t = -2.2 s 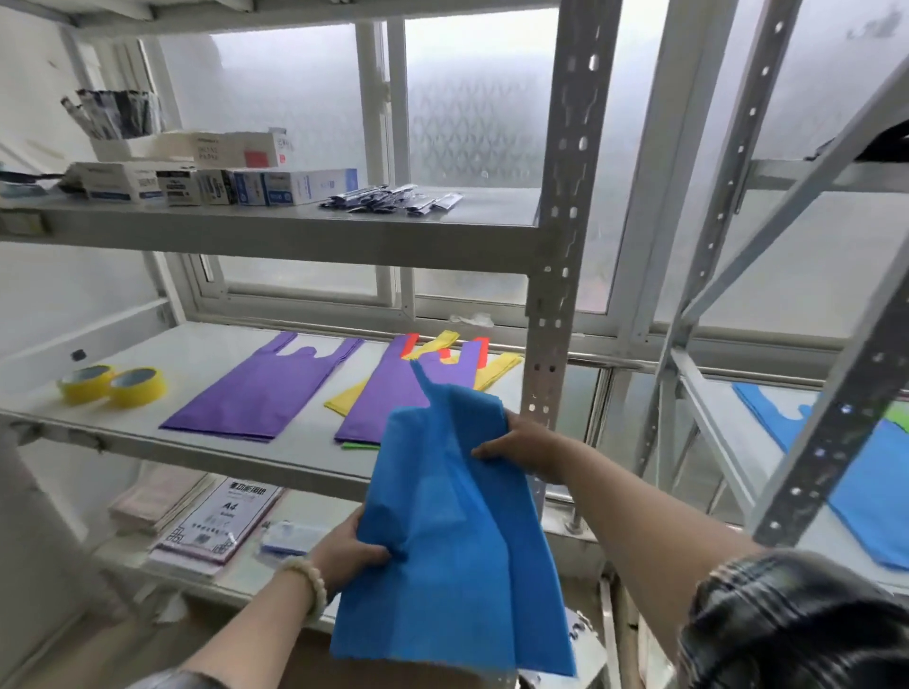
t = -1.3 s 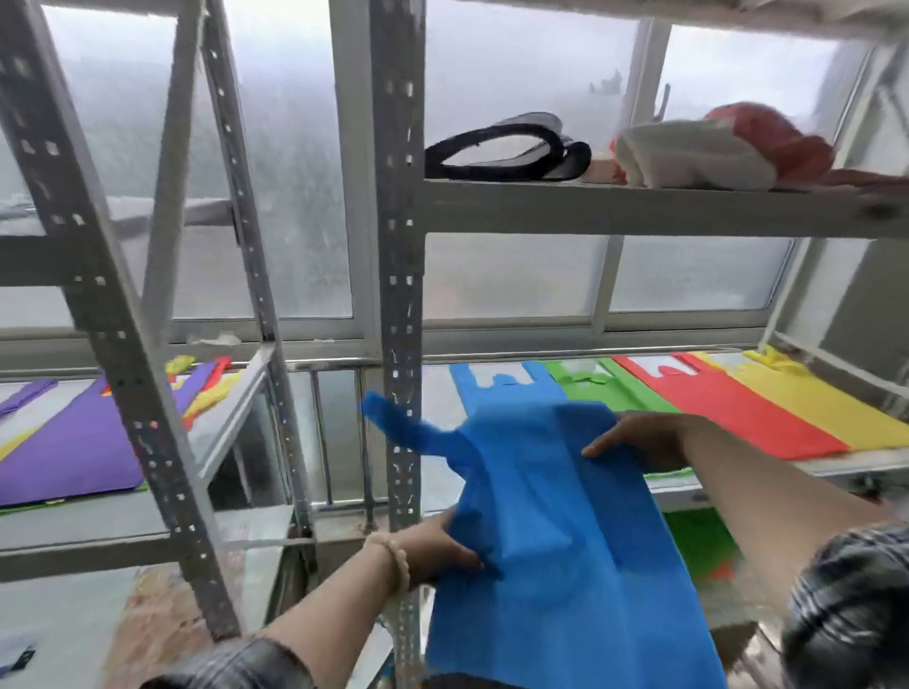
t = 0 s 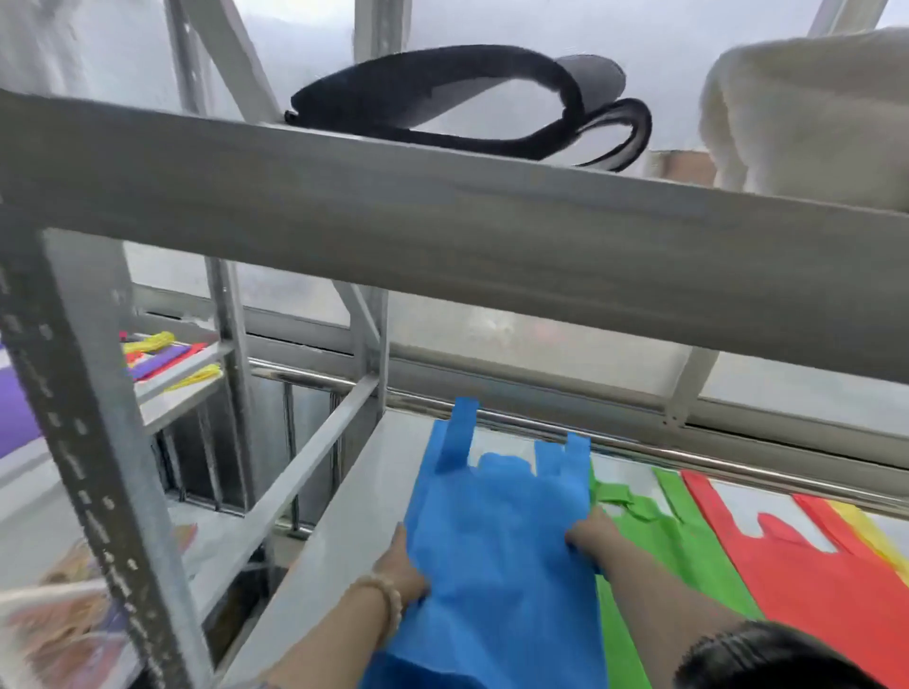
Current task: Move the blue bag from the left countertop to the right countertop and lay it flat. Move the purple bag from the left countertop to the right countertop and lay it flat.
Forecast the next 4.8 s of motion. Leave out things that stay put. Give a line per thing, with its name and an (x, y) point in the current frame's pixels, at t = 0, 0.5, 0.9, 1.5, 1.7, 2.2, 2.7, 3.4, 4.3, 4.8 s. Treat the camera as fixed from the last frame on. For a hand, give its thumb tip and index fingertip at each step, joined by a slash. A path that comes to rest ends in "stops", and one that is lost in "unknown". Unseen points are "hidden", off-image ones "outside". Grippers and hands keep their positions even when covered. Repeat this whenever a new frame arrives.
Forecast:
blue fabric bag: (500, 568) (497, 559) (486, 575) (488, 576) (482, 579) (470, 549) (470, 549) (470, 549) (470, 549) hidden
left hand: (427, 589)/(416, 527) (419, 562)/(431, 515) (417, 583)/(411, 533) (427, 599)/(406, 520) (425, 603)/(403, 523) (418, 558)/(384, 503) outside outside outside outside
right hand: (569, 534)/(574, 520) (563, 503)/(560, 464) (563, 531)/(550, 522) (570, 524)/(564, 497) (569, 526)/(562, 499) (496, 512)/(500, 485) outside/(341, 660) outside outside outside/(39, 454)

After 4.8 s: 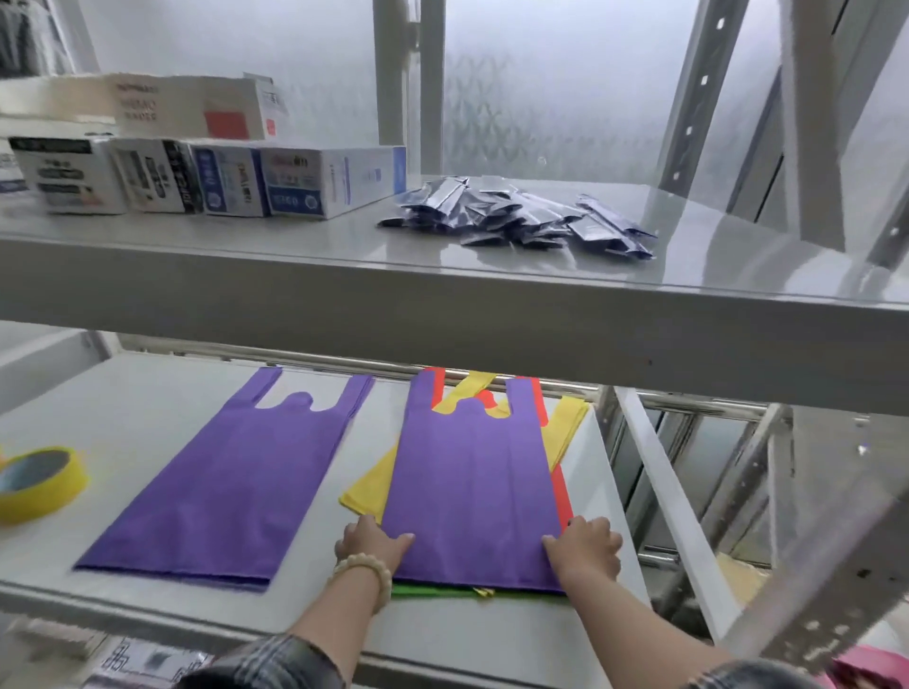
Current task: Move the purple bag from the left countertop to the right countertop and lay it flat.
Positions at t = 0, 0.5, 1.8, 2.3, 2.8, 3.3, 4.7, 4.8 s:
purple fabric bag: (472, 490) (469, 493) (434, 529) (434, 532) (366, 488) (252, 437) (210, 499) (211, 497)
left hand: (410, 530)/(372, 521) (396, 520)/(382, 532) (360, 567)/(375, 541) (361, 554)/(368, 500) (291, 515)/(295, 461) (179, 475)/(181, 420) (129, 521)/(147, 476) (131, 524)/(140, 479)
right hand: (549, 531)/(573, 530) (532, 533)/(564, 538) (500, 505)/(504, 489) (497, 504)/(500, 481) (426, 445)/(426, 439) (340, 400)/(335, 383) (324, 476)/(315, 477) (330, 467)/(323, 471)

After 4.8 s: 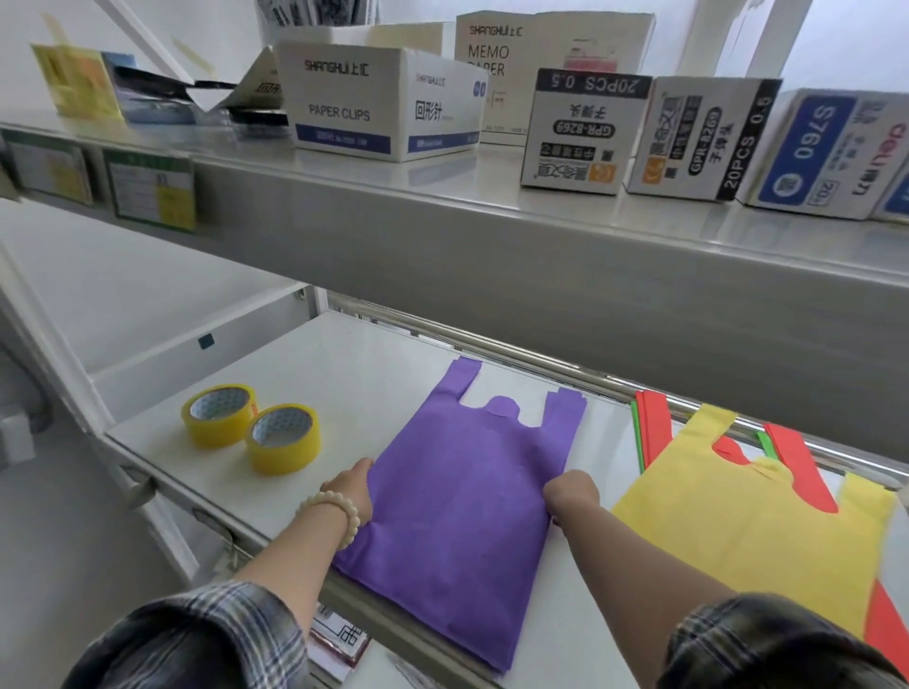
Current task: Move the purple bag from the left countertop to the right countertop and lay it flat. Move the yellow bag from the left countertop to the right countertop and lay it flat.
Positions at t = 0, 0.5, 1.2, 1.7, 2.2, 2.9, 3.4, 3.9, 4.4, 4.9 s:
purple fabric bag: (460, 511) (460, 507) (457, 529) (458, 532) (455, 534) (461, 533) (453, 519) stops
yellow fabric bag: (753, 537) (753, 537) (753, 537) (753, 537) (753, 537) (753, 537) (753, 537) (753, 537) (719, 556) (745, 624)
left hand: (363, 505)/(367, 457) (363, 508)/(368, 471) (356, 517)/(365, 488) (385, 529)/(370, 466) (386, 533)/(365, 465) (386, 528)/(370, 485) (493, 508)/(483, 480) (613, 548)/(580, 510) (624, 550)/(585, 528) (670, 589)/(601, 539)
right hand: (557, 496)/(550, 499) (544, 495)/(540, 483) (559, 502)/(560, 502) (561, 492)/(563, 465) (559, 495)/(565, 467) (558, 507)/(558, 488) (711, 547)/(716, 537) (832, 638)/(856, 642) (807, 612)/(808, 626) outside

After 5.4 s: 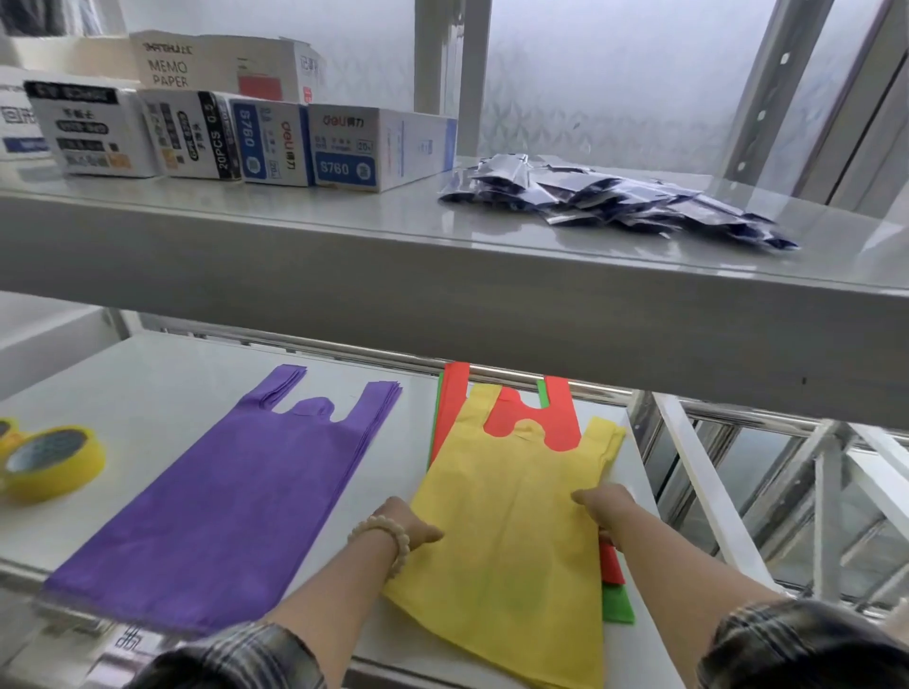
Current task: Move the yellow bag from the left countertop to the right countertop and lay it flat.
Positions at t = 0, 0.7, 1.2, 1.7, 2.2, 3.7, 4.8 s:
yellow fabric bag: (508, 540) (500, 571) outside outside hidden hidden outside
left hand: (436, 529)/(400, 517) (418, 576)/(387, 545) (403, 687)/(421, 620) outside outside outside outside
right hand: (571, 498)/(586, 501) (546, 492)/(563, 485) (552, 515)/(563, 493) outside unknown

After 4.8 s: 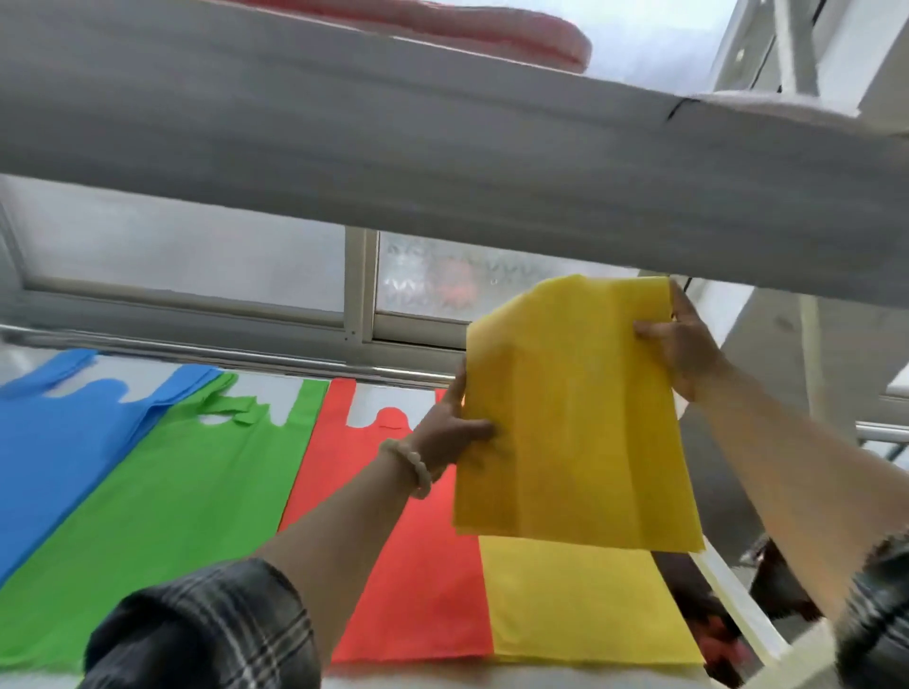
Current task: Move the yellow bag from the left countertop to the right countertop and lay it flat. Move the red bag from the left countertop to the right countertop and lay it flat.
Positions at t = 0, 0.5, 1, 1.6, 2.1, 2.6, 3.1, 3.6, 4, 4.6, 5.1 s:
yellow fabric bag: (571, 419) (569, 517) (570, 518) (556, 519) (556, 519) hidden hidden hidden hidden hidden hidden
left hand: (497, 433)/(482, 366) (494, 535)/(488, 487) (502, 540)/(490, 494) (499, 526)/(464, 481) (265, 511)/(218, 469) outside unknown
right hand: (634, 325)/(644, 282) (617, 464)/(609, 433) (613, 470)/(609, 454) (583, 466)/(584, 446) (376, 445)/(389, 424) outside unknown

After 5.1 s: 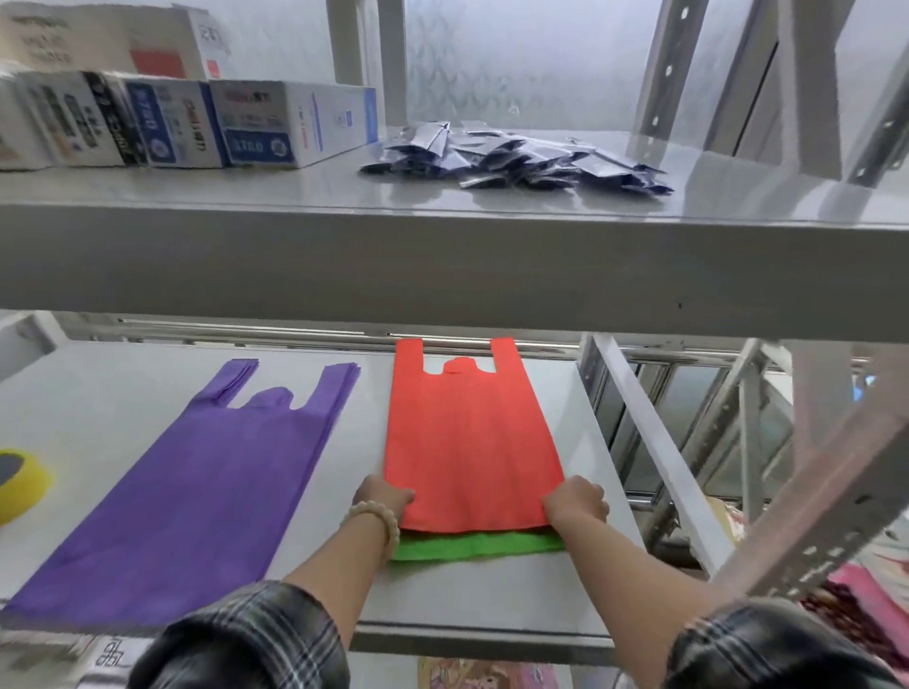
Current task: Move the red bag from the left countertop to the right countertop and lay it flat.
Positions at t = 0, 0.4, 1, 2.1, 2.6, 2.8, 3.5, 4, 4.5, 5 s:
red fabric bag: (469, 448) (463, 440) (468, 445) (478, 526) (474, 537) (466, 542) (468, 504) (459, 512) (510, 601) outside
left hand: (413, 494)/(391, 494) (403, 483)/(392, 491) (420, 488)/(398, 481) (423, 543)/(425, 552) (415, 545)/(417, 520) (402, 564)/(413, 540) (414, 526)/(415, 474) (402, 564)/(381, 503) outside/(422, 603) outside
right hand: (562, 497)/(569, 496) (524, 468)/(524, 471) (529, 472)/(536, 473) (533, 519)/(536, 519) (524, 468)/(528, 464) (528, 475)/(524, 464) (521, 411)/(522, 404) (500, 383)/(503, 369) (582, 456)/(589, 423) (799, 658)/(764, 595)

